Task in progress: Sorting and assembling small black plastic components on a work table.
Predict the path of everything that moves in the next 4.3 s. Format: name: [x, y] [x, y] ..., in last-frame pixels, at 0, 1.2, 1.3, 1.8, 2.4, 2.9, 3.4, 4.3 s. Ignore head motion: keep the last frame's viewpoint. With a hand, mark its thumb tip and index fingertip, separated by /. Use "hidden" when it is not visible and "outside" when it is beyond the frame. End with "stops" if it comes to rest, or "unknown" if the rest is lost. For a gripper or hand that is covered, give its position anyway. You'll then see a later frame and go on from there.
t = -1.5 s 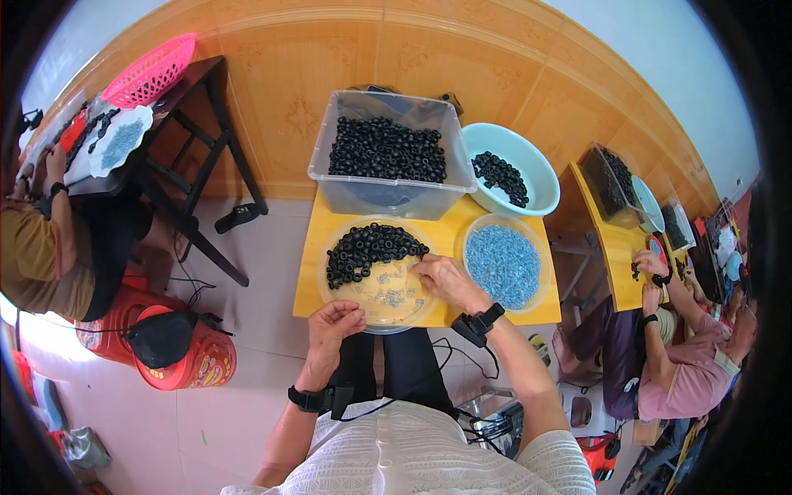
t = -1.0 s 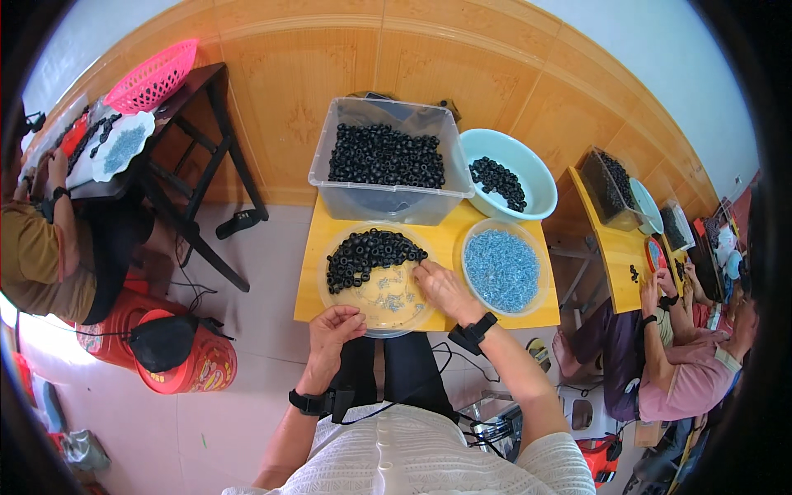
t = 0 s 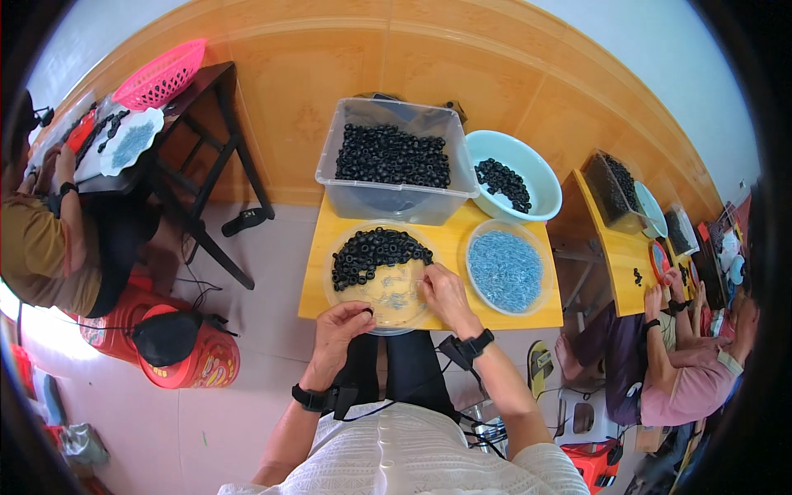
small dark plastic insert: hidden hidden hidden hidden [390, 303] [383, 318] hidden hidden
left hand: [366, 314]/[366, 306] [366, 316]/[365, 306] [365, 317]/[365, 308] [363, 318]/[362, 308] [372, 319]/[370, 307] [378, 323]/[376, 311] [381, 325]/[377, 313] [378, 313]/[369, 304]
right hand: [422, 283]/[425, 279] [437, 271]/[434, 267] [436, 266]/[433, 263] [427, 265]/[427, 261] [396, 307]/[389, 297] [391, 314]/[384, 311] stops

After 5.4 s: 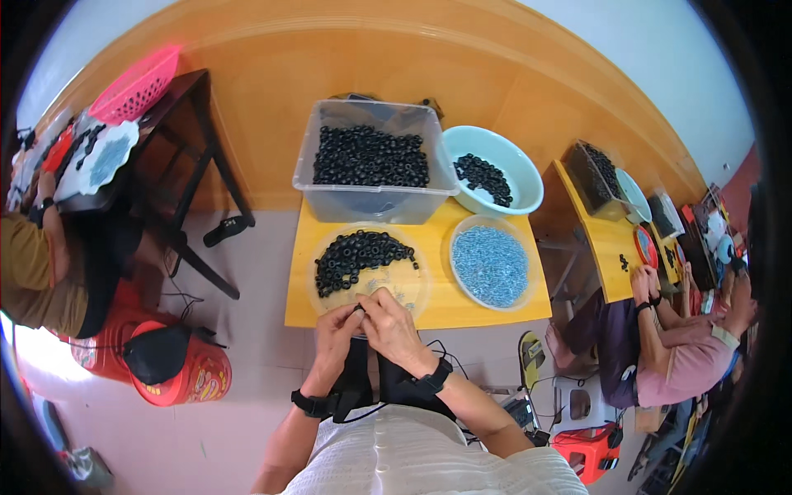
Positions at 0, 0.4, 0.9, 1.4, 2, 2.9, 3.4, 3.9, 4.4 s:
black plastic ring: [359, 308] [363, 309] [451, 234] hidden hidden hidden hidden hidden hidden
black plastic ring: hidden hidden hidden hidden [393, 267] [363, 318] stops
left hand: [359, 313]/[367, 307] [363, 311]/[372, 322] [355, 309]/[365, 311] [362, 312]/[369, 313] [366, 312]/[373, 311] [358, 316]/[364, 311] stops
right hand: [368, 316]/[362, 297] [372, 318]/[371, 306] [452, 243]/[452, 233] [420, 245]/[416, 238] [398, 271]/[392, 262] [402, 279]/[396, 270] [399, 280]/[392, 275] [403, 281]/[405, 275] [411, 279]/[404, 269]

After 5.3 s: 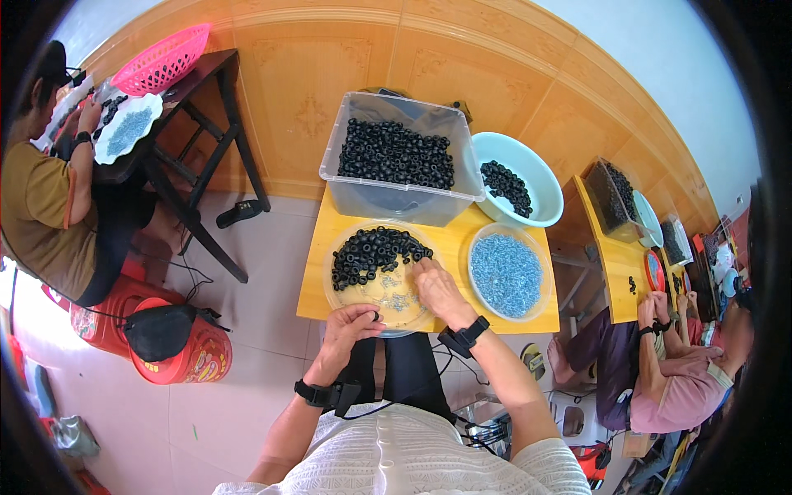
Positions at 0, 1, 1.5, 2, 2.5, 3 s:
right hand: [423, 281]/[419, 273] [387, 305]/[385, 302] [385, 309]/[384, 305] [390, 310]/[389, 306] [443, 273]/[441, 266] [440, 279]/[435, 271]

